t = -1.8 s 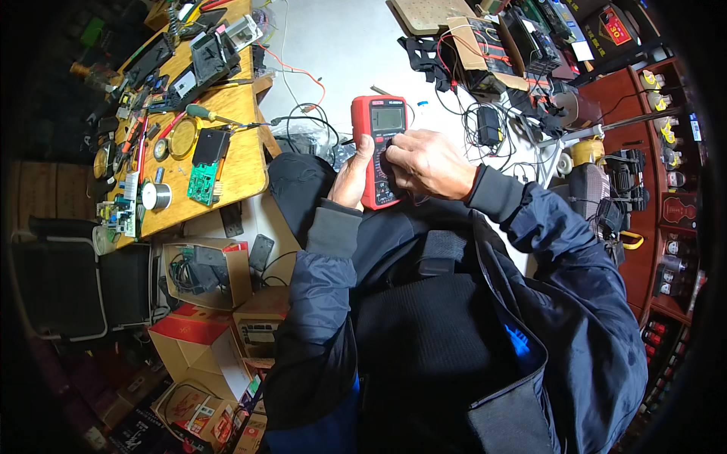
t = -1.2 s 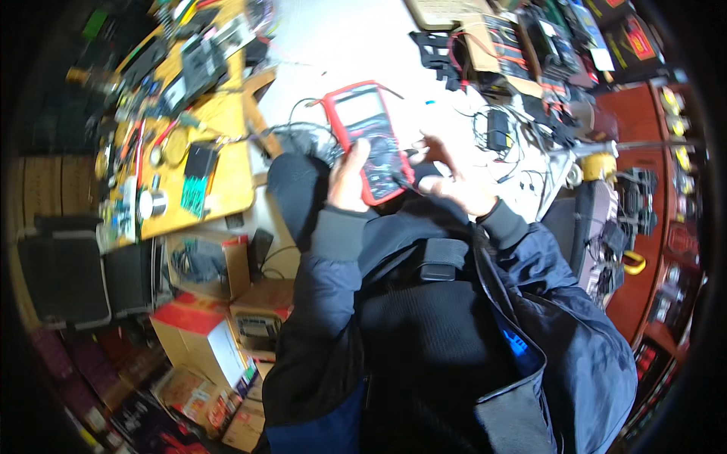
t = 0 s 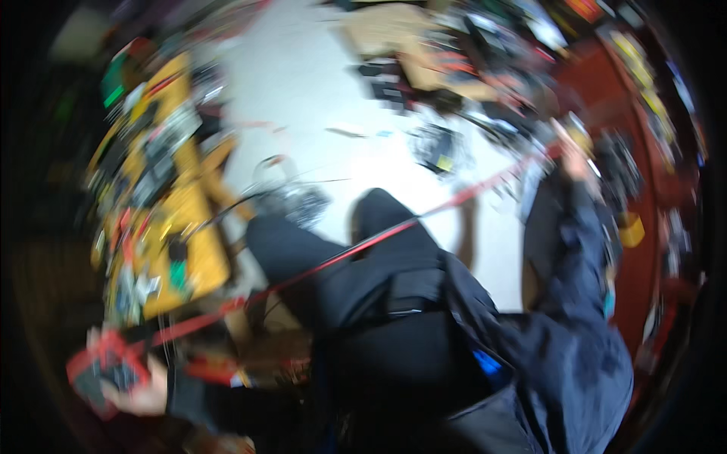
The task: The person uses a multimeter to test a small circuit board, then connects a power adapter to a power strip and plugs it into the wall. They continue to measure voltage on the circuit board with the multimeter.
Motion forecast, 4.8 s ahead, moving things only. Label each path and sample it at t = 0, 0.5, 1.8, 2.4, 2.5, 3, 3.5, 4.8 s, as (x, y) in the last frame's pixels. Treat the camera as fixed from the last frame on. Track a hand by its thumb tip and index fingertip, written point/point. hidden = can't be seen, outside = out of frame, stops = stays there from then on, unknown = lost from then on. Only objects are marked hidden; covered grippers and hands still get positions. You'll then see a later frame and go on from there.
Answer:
red digital multimeter: (108, 372) (135, 308) (126, 272) stops
gray test probe with red lead: hidden (465, 168) (286, 303) (231, 323) (202, 346) (167, 407) (237, 354) (181, 317)
gray test probe with black lead: hidden (471, 179) (297, 308) (278, 317) (285, 300) (236, 204) (235, 317) (208, 259)
left hand: (98, 378)/(92, 339) (139, 305)/(135, 295) (185, 331)/(187, 322) (216, 345)/(215, 310) (194, 362)/(193, 334) (155, 410)/(149, 394) (216, 335)/(221, 316) (182, 299)/(180, 293)
right hand: (562, 134)/(558, 141) (458, 161)/(452, 161) (278, 320)/(282, 308) (218, 276)/(252, 305) (233, 239)/(259, 297) (236, 202)/(237, 195) (225, 322)/(206, 317) (196, 274)/(196, 266)

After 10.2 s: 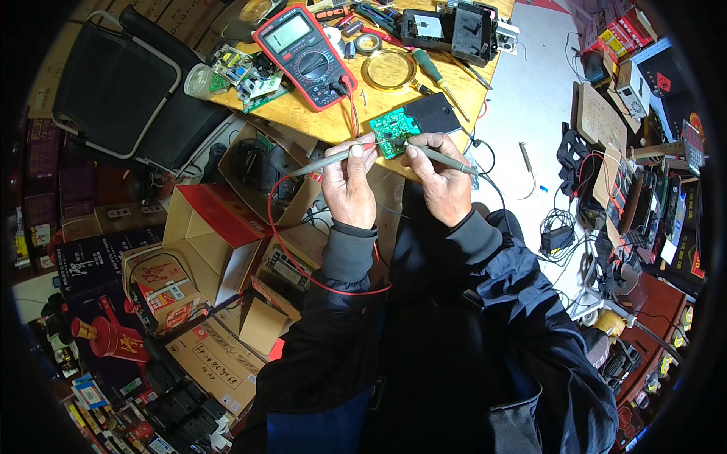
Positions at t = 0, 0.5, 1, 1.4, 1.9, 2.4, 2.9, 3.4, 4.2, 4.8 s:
gray test probe with red lead: (329, 161) (330, 160) (331, 159) (331, 159) (327, 160) (332, 160) (330, 165) (331, 158) (339, 178) (364, 180)
gray test probe with black lead: (442, 159) (442, 159) (443, 159) (443, 159) (458, 155) (464, 152) (505, 139) (497, 143) (507, 161) (499, 172)
green circuit board with black heat sink and power cord: (413, 125) (413, 125) (413, 125) (413, 125) (413, 125) (413, 125) (413, 125) (426, 133) (452, 157) (479, 173)
left hand: (354, 147)/(361, 139) (354, 146)/(361, 140) (354, 146)/(360, 140) (354, 146)/(361, 140) (347, 148)/(354, 143) (354, 148)/(361, 146) (356, 153)/(363, 147) (346, 148)/(362, 142) (347, 169)/(374, 159) (378, 173)/(410, 163)
right hand: (409, 151)/(410, 146) (411, 152)/(411, 147) (411, 152)/(411, 147) (411, 152)/(411, 147) (430, 143)/(426, 143) (440, 140)/(436, 142) (494, 122)/(479, 119) (462, 135)/(476, 104) (470, 157)/(489, 121) (471, 183)/(484, 124)

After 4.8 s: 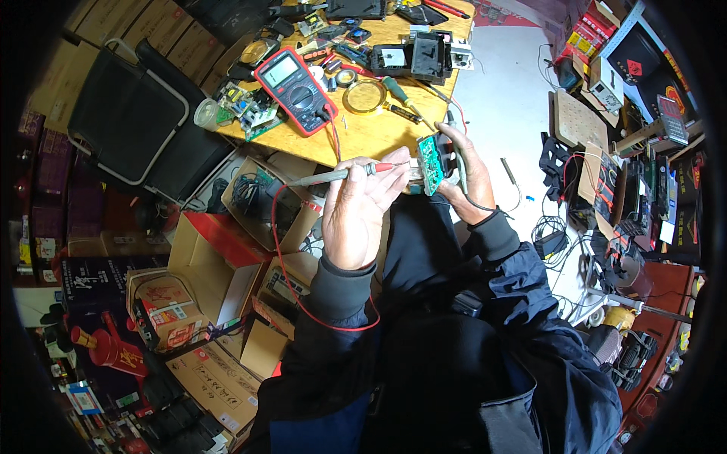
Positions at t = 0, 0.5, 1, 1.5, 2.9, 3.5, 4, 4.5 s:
gray test probe with red lead: (338, 175) (330, 179) (331, 179) (341, 179) (397, 204) (394, 191) stops
gray test probe with black lead: (461, 168) (487, 164) (510, 161) (514, 162) (512, 165) (505, 169) (439, 233) (475, 229)
green circuit board with black heat sink and power cord: (434, 162) (493, 125) (498, 122) (498, 120) (489, 126) (400, 123) (385, 125) (383, 125)
left hand: (348, 167)/(375, 159) (330, 173)/(361, 160) (332, 173)/(360, 165) (363, 170)/(368, 162) (401, 177)/(410, 170) (378, 147)/(394, 142) (373, 151)/(388, 145) (379, 155)/(388, 149)
right hand: (439, 182)/(441, 129) (486, 148)/(462, 135) (497, 144)/(474, 134) (500, 140)/(478, 133) (488, 146)/(475, 136) (511, 176)/(494, 159) (420, 229)/(425, 219) (451, 219)/(461, 213)

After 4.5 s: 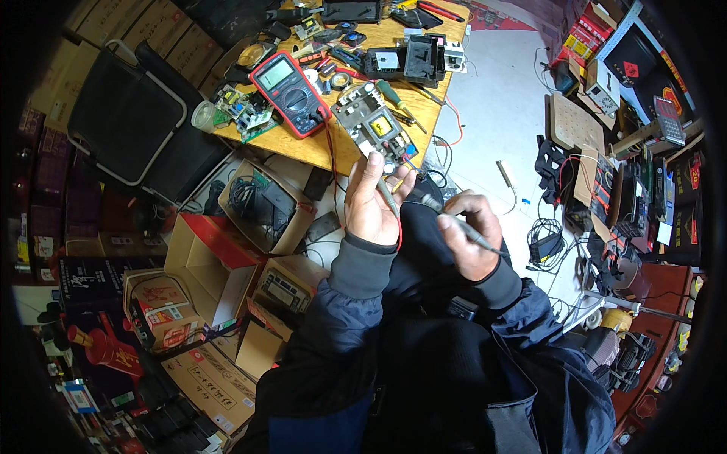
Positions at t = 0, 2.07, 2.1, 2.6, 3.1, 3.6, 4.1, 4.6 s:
gray test probe with red lead: (387, 196) (376, 199) (350, 200) (102, 134) (354, 80) (337, 75) (330, 102) (330, 102)
gray test probe with black lead: (466, 229) (393, 230) (378, 233) (133, 147) (359, 95) (347, 85) (335, 117) (335, 117)
green circuit board with black heat sink and power cord: (374, 126) (490, 139) (509, 134) (659, 130) (618, 128) (544, 124) (453, 145) (114, 58)
left hand: (370, 156)/(380, 151) (398, 199)/(383, 168) (372, 198)/(359, 169) (97, 110)/(85, 98) (364, 102)/(364, 77) (360, 80)/(341, 58) (454, 164)/(456, 145) (107, 170)/outside
right hand: (442, 219)/(451, 213) (477, 164)/(475, 139) (495, 153)/(490, 133) (674, 146)/(667, 124) (611, 140)/(609, 128) (531, 141)/(536, 132) (470, 184)/(480, 147) (439, 214)/(468, 173)

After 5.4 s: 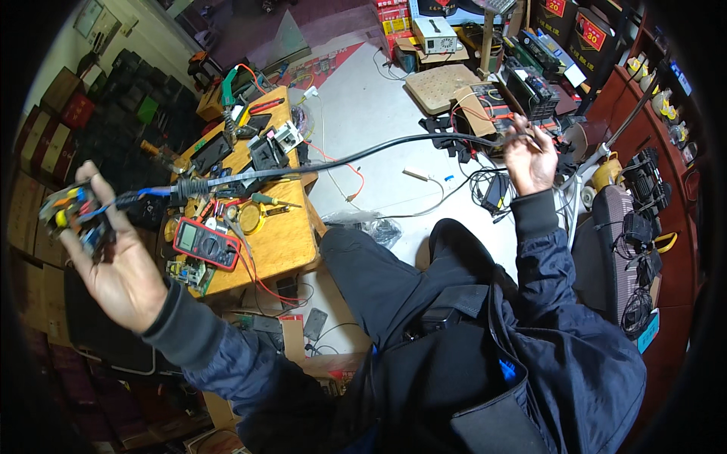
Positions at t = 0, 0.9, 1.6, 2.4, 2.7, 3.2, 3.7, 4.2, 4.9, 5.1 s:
green circuit board with black heat sink and power cord: (75, 212) (128, 182) (227, 141) (379, 146) (391, 139) (393, 127) (376, 151) (382, 161) (384, 151) (359, 95)
left hand: (67, 236)/(70, 185) (128, 188)/(143, 160) (240, 139)/(258, 122) (381, 148)/(384, 144) (396, 143)/(398, 142) (397, 136)/(392, 138) (401, 145)/(386, 140) (398, 151)/(386, 144) (392, 150)/(379, 143) (388, 154)/(376, 146)
right hand: (535, 130)/(525, 122) (469, 118)/(476, 141) (605, 144)/(595, 119) (506, 217)/(519, 220) (425, 163)/(435, 153) (397, 144)/(398, 143) (379, 162)/(379, 167) (382, 175)/(394, 173) (378, 169)/(392, 169) (375, 141)/(390, 132)

